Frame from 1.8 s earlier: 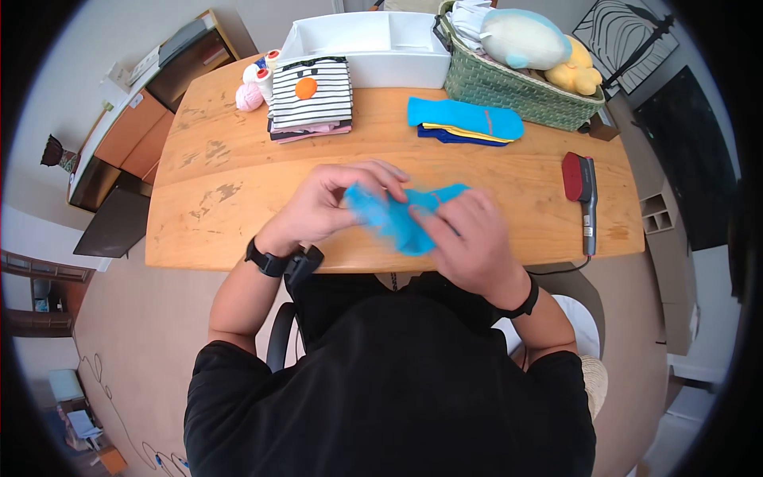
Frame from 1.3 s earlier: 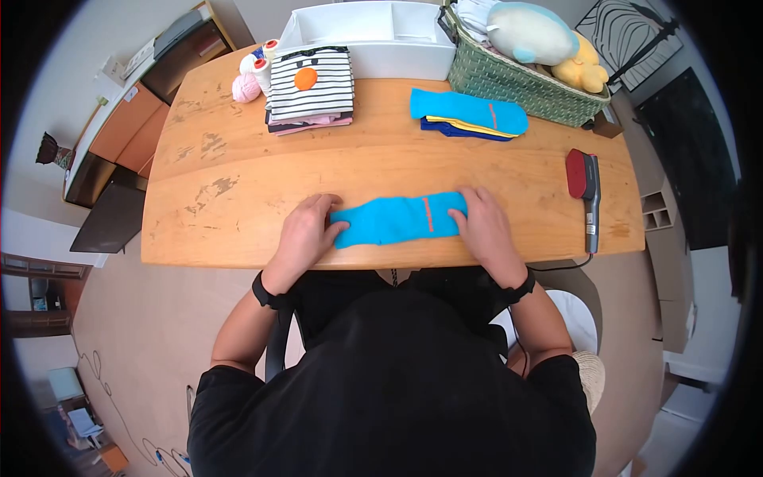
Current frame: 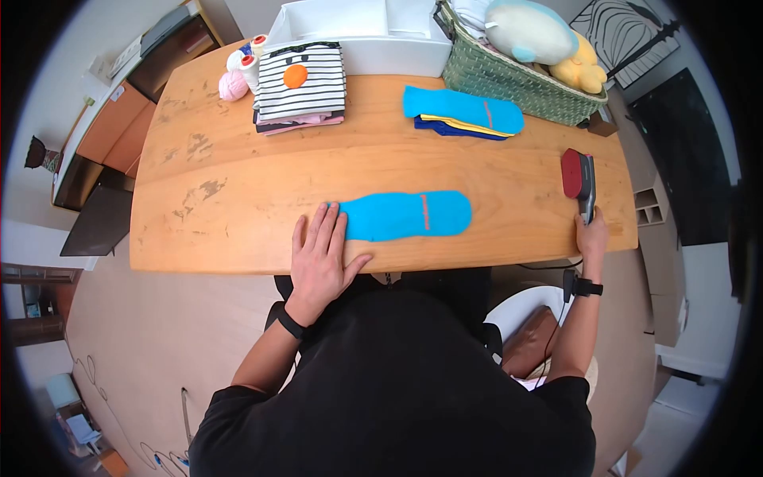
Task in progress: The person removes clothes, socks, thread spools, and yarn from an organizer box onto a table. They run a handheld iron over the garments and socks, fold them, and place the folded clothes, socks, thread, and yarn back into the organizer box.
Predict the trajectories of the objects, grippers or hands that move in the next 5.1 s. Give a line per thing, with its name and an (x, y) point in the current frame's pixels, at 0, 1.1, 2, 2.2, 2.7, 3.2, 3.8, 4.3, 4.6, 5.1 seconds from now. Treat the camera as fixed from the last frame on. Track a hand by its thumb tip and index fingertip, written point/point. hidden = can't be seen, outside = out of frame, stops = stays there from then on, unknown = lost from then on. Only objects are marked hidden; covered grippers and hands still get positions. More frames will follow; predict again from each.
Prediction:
light blue sock: (399, 216) (399, 216) (399, 216) (399, 216) (399, 216) (399, 216) (399, 216) (401, 214) (454, 139) (459, 109)
gray and red handheld iron: (583, 187) (355, 222) (400, 214) (404, 213) (431, 212) (492, 213) (574, 187) (577, 181) stops
left hand: (369, 255)/(341, 213) (358, 255)/(346, 234) (365, 254)/(355, 229) (364, 253)/(355, 229) (363, 253)/(355, 229) (363, 253)/(356, 230) (339, 227)/(324, 197) (342, 217)/(334, 192) (395, 141)/(385, 113) (365, 39)/(364, 19)
right hand: (583, 214)/(601, 206) (377, 266)/(366, 215) (412, 255)/(412, 199) (415, 254)/(416, 198) (439, 252)/(445, 197) (494, 244)/(509, 199) (571, 206)/(585, 192) (458, 206)/(465, 198) (516, 137)/(520, 135) (502, 154)/(513, 128)

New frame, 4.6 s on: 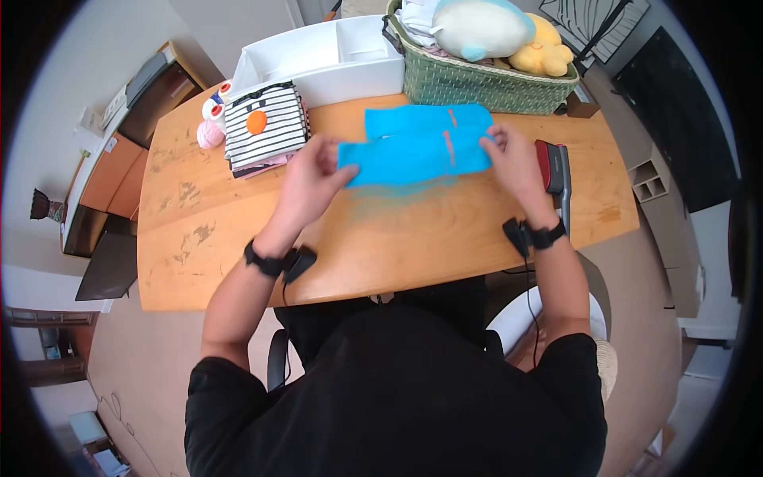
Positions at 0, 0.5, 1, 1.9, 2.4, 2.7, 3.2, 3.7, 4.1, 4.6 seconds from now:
light blue sock: (415, 156) (422, 122) stops
white organizer box: (322, 63) (322, 63) (316, 66) (301, 43) (256, 16) (288, 110) (370, 228) stops
left hand: (354, 170)/(342, 144) (313, 74)/(308, 55) (261, 71)/(268, 60) (212, 61)/(215, 59) (137, 69)/(139, 61) (145, 243)/(143, 238) (278, 312)/(274, 310) (205, 163)/(213, 166) (247, 112)/(253, 126) (249, 112)/(255, 118)
right hand: (481, 141)/(486, 138) (466, 163)/(474, 134) (435, 162)/(430, 134) (356, 57)/(362, 55) (329, 26)/(334, 22) (457, 198)/(434, 171) (466, 292)/(460, 284) (363, 174)/(369, 134) (266, 117)/(302, 122) (265, 119)/(278, 126)

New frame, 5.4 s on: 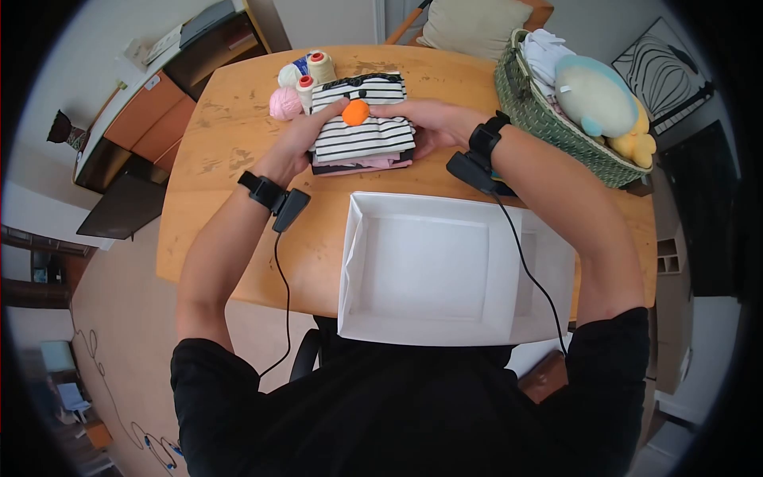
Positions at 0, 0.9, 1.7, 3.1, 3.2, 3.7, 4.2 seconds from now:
folded clothes stack with striped top: (361, 122) (358, 126) (431, 277) (402, 274) (401, 274) (411, 296) (402, 273)
left hand: (346, 99)/(351, 105) (342, 107)/(349, 114) (407, 258)/(395, 237) (376, 283)/(365, 245) (373, 282)/(362, 244) (401, 324)/(412, 244) (398, 311)/(407, 234)
right hand: (369, 108)/(373, 128) (366, 118)/(365, 116) (456, 292)/(438, 239) (423, 277)/(405, 267) (422, 277)/(405, 270) (437, 306)/(459, 232) (419, 308)/(416, 241)

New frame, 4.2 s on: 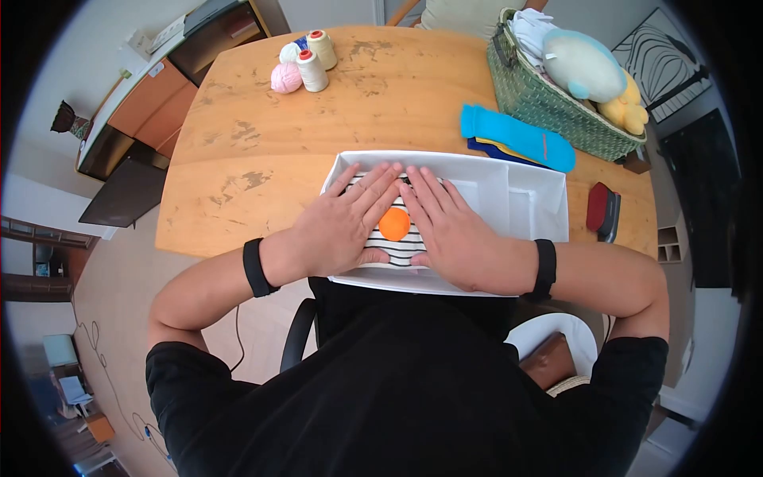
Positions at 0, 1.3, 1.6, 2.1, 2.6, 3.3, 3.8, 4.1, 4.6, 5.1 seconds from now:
white thread spool: (311, 70) (316, 75) (320, 57) (491, 223) (475, 224) (471, 214) (471, 214) (479, 227) (480, 225) (480, 219)
cream thread spool: (321, 49) (322, 48) (348, 18) (512, 165) (497, 174) (481, 183) stops
pink yarn ball: (286, 79) (286, 79) (286, 79) (286, 79) (286, 79) (298, 69) (479, 271) (469, 260) stops
left hand: (391, 261)/(398, 181) (311, 78)/(312, 56) (320, 69)/(318, 32) (478, 240)/(499, 207) (458, 223)/(464, 207) (299, 82)/(298, 52) (460, 276)/(494, 260) (470, 243)/(490, 232) (476, 223)/(487, 213) (475, 121)/(452, 99)
right hand: (412, 260)/(407, 188) (321, 43)/(310, 34) (367, 4)/outside (519, 186)/(518, 155) (490, 186)/(487, 177) (488, 161)/(484, 141) (530, 258)/(525, 242) (513, 288)/(514, 274) (503, 298)/(508, 273) (568, 158)/(577, 149)

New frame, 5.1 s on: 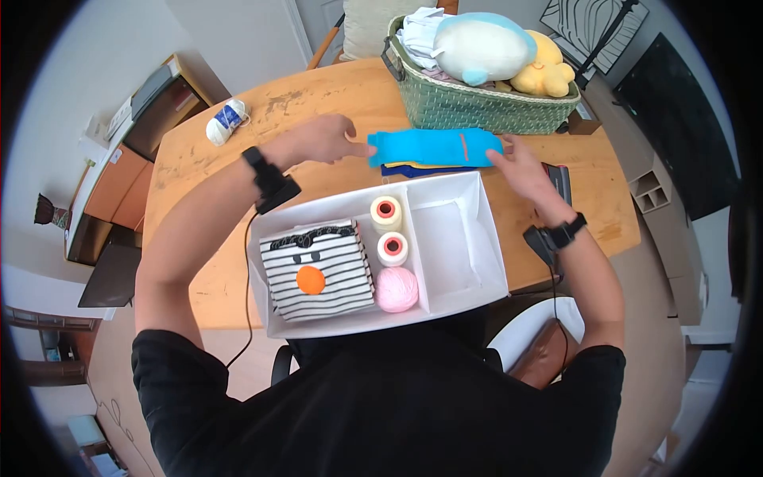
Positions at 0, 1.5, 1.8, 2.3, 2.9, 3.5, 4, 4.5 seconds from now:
light blue sock: (435, 147) (316, 160) (359, 154) stops
yellow socks: (420, 166) (420, 166) (420, 166) (434, 150) (346, 149) (312, 170) stops
dark blue socks: (422, 172) (422, 172) (422, 172) (422, 172) (422, 172) (422, 172) (424, 149) (425, 120)
left hand: (370, 152)/(350, 135) (274, 174)/(268, 178) (278, 161)/(269, 147) (400, 156)/(396, 139) (316, 145)/(313, 135) (286, 161)/(279, 143) (392, 169)/(396, 158) (401, 104)/(397, 88)
right hand: (489, 151)/(501, 137) (375, 146)/(386, 141) (382, 135)/(386, 127) (478, 174)/(469, 159) (465, 168)/(459, 153) (438, 177)/(430, 155) (423, 173)/(429, 158) (420, 123)/(414, 112)

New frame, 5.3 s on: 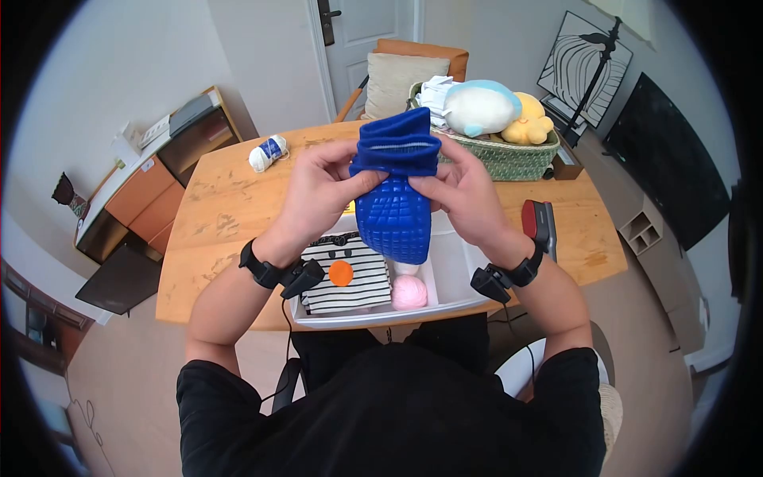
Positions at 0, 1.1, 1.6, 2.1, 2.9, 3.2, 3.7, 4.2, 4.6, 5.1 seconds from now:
dark blue socks: (395, 188) (391, 236) (397, 228) (401, 240) (406, 258) (405, 254) (416, 282) (437, 246) (439, 244) (438, 236)
left hand: (381, 177)/(389, 146) (352, 212)/(387, 212) (389, 227)/(384, 197) (387, 239)/(389, 209) (392, 279)/(395, 225) (397, 279)/(391, 232) (396, 298)/(403, 271) (366, 291)/(367, 263) (350, 295)/(348, 271) (352, 296)/(349, 274)
right hand: (412, 177)/(409, 138) (410, 209)/(387, 200) (403, 218)/(398, 191) (406, 241)/(400, 206) (423, 241)/(406, 226) (434, 241)/(411, 219) (423, 295)/(415, 266) (448, 252)/(445, 239) (439, 250)/(440, 239) (445, 255)/(457, 248)

